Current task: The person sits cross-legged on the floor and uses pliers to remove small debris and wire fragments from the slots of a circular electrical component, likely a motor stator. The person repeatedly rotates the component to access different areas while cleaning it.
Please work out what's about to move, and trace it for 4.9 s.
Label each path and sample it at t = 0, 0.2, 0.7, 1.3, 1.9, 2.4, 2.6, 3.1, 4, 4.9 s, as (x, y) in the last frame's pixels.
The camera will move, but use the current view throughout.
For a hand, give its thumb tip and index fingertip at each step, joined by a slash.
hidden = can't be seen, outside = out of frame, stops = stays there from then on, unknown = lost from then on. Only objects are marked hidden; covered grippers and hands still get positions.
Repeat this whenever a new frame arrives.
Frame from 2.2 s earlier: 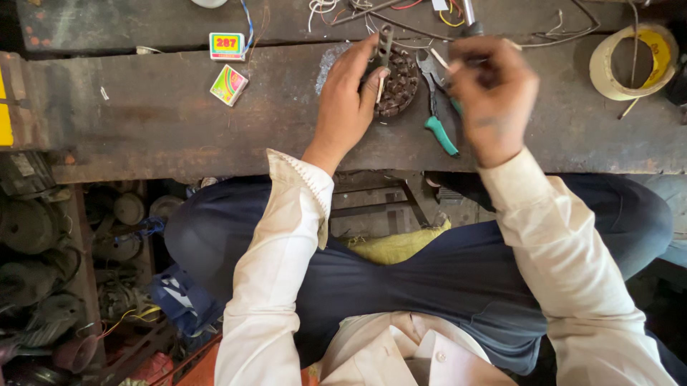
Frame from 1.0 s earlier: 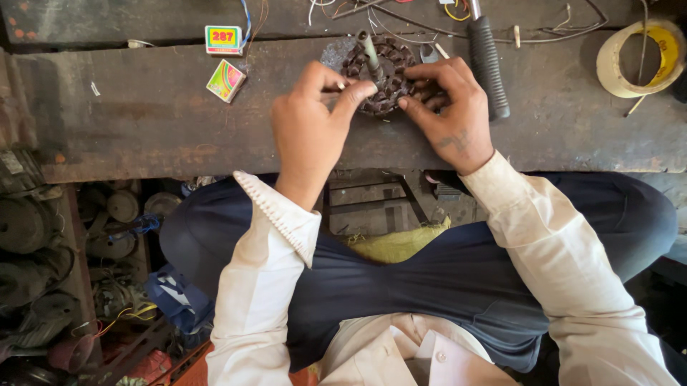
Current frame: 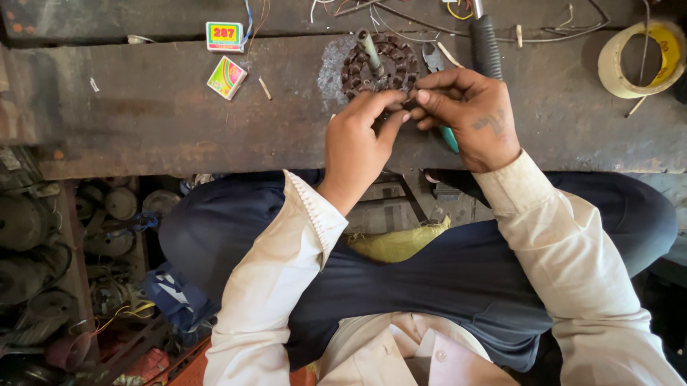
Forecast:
left hand: (406, 113)/(402, 93) (405, 106)/(405, 94) (404, 106)/(400, 89) (403, 103)/(399, 95) (406, 104)/(402, 95) (410, 110)/(411, 88) (407, 107)/(407, 97) (414, 102)/(408, 98) (403, 87)/(406, 99) (410, 101)/(405, 98)
right hand: (424, 93)/(421, 83) (424, 92)/(420, 84) (424, 97)/(424, 86) (418, 96)/(419, 96) (429, 84)/(423, 109) (430, 76)/(435, 122) (431, 79)/(425, 122) (432, 83)/(424, 116) (429, 98)/(426, 94) (423, 107)/(424, 95)

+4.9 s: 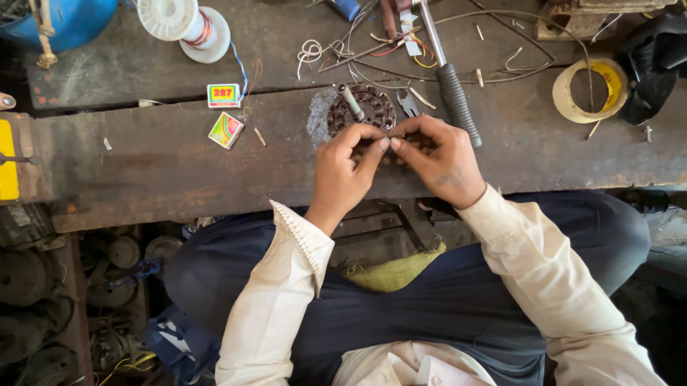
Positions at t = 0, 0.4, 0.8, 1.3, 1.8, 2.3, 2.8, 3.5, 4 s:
left hand: (384, 141)/(380, 138) (385, 138)/(380, 141) (392, 132)/(382, 139) (367, 126)/(386, 140) (388, 142)/(389, 137) (390, 137)/(383, 135) (386, 139)/(386, 131) (383, 138)/(382, 131) (387, 141)/(386, 120)
right hand: (396, 144)/(397, 134) (397, 136)/(393, 154) (406, 130)/(400, 146) (396, 138)/(395, 134) (398, 134)/(397, 131) (395, 139)/(403, 135) (399, 137)/(397, 127) (398, 139)/(403, 131) (399, 135)/(407, 127)

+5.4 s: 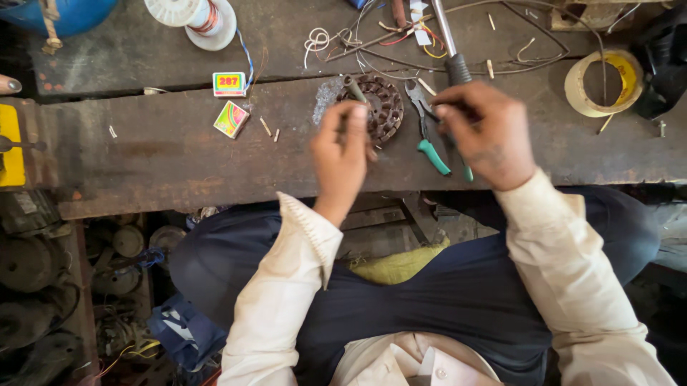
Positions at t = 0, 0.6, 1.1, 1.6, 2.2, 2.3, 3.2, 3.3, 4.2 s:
green-handled cutting pliers: (427, 121) (427, 121) (427, 121) (423, 117) (436, 104) (472, 69) (413, 117) (410, 118) (407, 123)
left hand: (362, 112)/(366, 111) (370, 125)/(364, 113) (354, 112)/(354, 113) (362, 114)/(358, 109) (362, 114)/(359, 107) (364, 116)/(361, 108) (358, 118)/(360, 112) (358, 115)/(358, 108) (364, 120)/(363, 113)
right hand: (442, 109)/(441, 100) (597, 126)/(643, 127) (410, 138)/(434, 136) (413, 159)/(436, 139) (459, 115)/(465, 106) (484, 107)/(487, 87) (439, 134)/(427, 113) (438, 137)/(427, 117) (427, 146)/(417, 128)

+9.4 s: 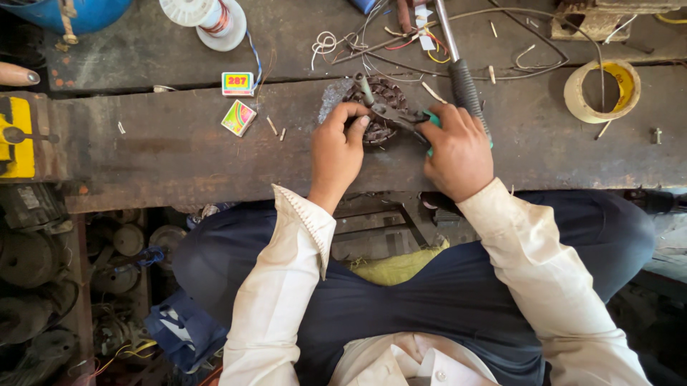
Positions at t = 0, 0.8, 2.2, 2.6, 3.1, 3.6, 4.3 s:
round motor stator with shaft: (375, 110) (373, 109) (329, 125) (315, 108) (324, 115) (335, 122) (329, 126)
green-handled cutting pliers: (411, 120) (428, 108) (453, 115) (421, 121) (414, 130) (404, 145) (403, 151)
left hand: (365, 118)/(362, 112) (345, 105)/(343, 104) (273, 100)/(338, 72) (281, 94)/(310, 55) (292, 95)/(333, 59) (312, 100)/(348, 73) (288, 98)/(335, 66)
right hand: (433, 148)/(421, 130) (442, 145)/(432, 115) (457, 143)/(454, 119) (432, 151)/(427, 127) (435, 159)/(416, 121) (424, 183)/(407, 147) (409, 167)/(414, 122)

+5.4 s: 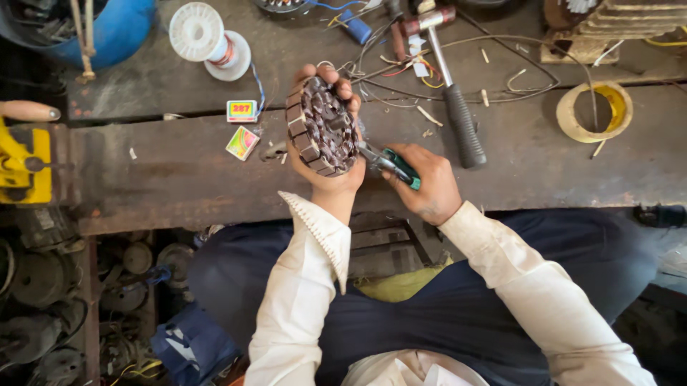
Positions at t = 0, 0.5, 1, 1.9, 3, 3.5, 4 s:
round motor stator with shaft: (323, 127) (333, 130) (335, 145) (322, 111) (324, 137) (327, 113) (318, 104)
green-handled cutting pliers: (390, 164) (399, 166) (387, 172) (390, 153) (388, 170) (387, 156) (389, 150)
left hand: (296, 114)/(314, 75) (307, 115)/(325, 80) (298, 126)/(333, 93) (282, 104)/(304, 63) (288, 118)/(326, 84) (289, 98)/(322, 57) (281, 93)/(302, 50)
right hand: (386, 175)/(386, 149) (410, 178)/(409, 164) (403, 183)/(392, 169) (389, 162)/(388, 149) (408, 188)/(388, 179) (378, 168)/(377, 144) (387, 157)/(390, 138)

